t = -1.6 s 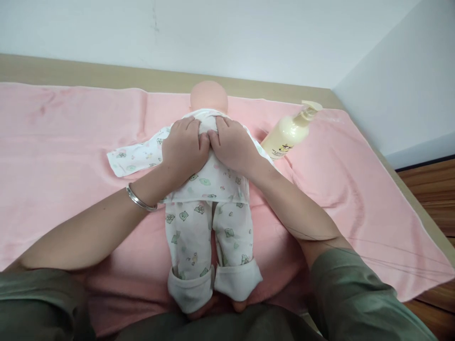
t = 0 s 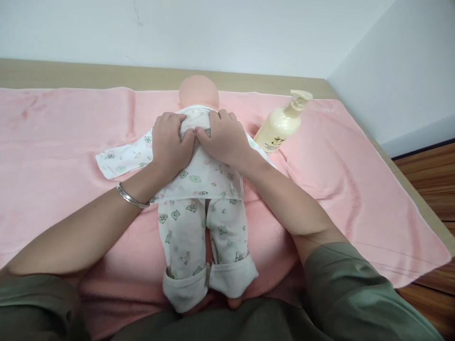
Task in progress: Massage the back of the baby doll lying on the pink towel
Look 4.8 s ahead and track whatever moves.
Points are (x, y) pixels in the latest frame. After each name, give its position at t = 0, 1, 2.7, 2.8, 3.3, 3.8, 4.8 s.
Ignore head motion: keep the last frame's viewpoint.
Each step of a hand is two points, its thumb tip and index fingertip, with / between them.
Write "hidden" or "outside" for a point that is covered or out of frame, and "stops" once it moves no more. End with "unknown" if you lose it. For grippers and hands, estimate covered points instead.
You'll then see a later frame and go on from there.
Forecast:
left hand: (188, 128)/(191, 120) (197, 129)/(198, 117) (193, 128)/(198, 128) (195, 129)/(199, 128) (196, 128)/(198, 123) (190, 129)/(194, 118) unknown
right hand: (198, 126)/(207, 127) (200, 125)/(206, 119) (201, 123)/(204, 118) (202, 120)/(206, 116) (201, 124)/(207, 122) (199, 133)/(203, 122) (197, 130)/(204, 118)

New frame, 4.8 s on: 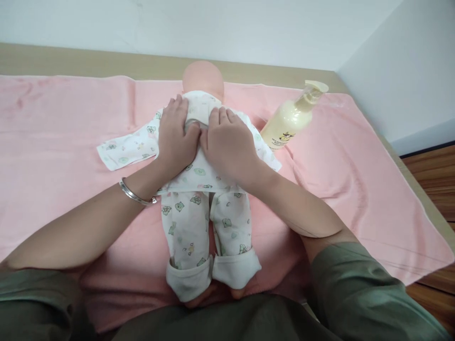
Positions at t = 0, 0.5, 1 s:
right hand: (202, 123)/(209, 111) (204, 119)/(210, 102) (202, 127)/(199, 100)

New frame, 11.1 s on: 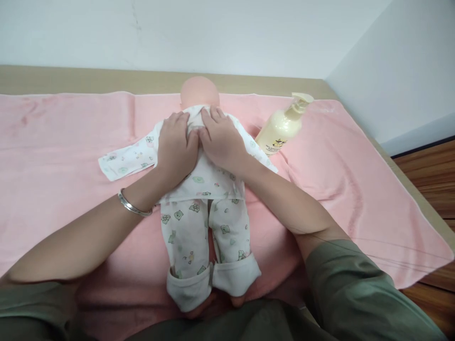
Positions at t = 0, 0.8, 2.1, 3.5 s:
right hand: (202, 127)/(201, 110) (203, 124)/(206, 107) (202, 131)/(200, 113) (202, 138)/(201, 120)

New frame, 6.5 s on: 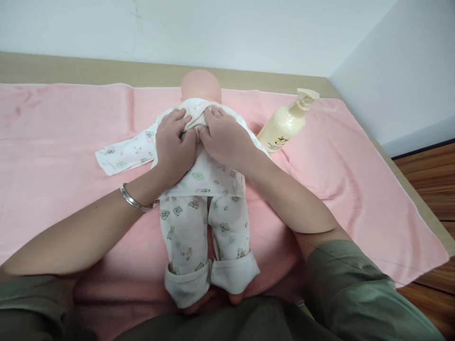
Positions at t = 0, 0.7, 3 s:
right hand: (203, 125)/(204, 121) (201, 125)/(205, 104) (204, 132)/(209, 105)

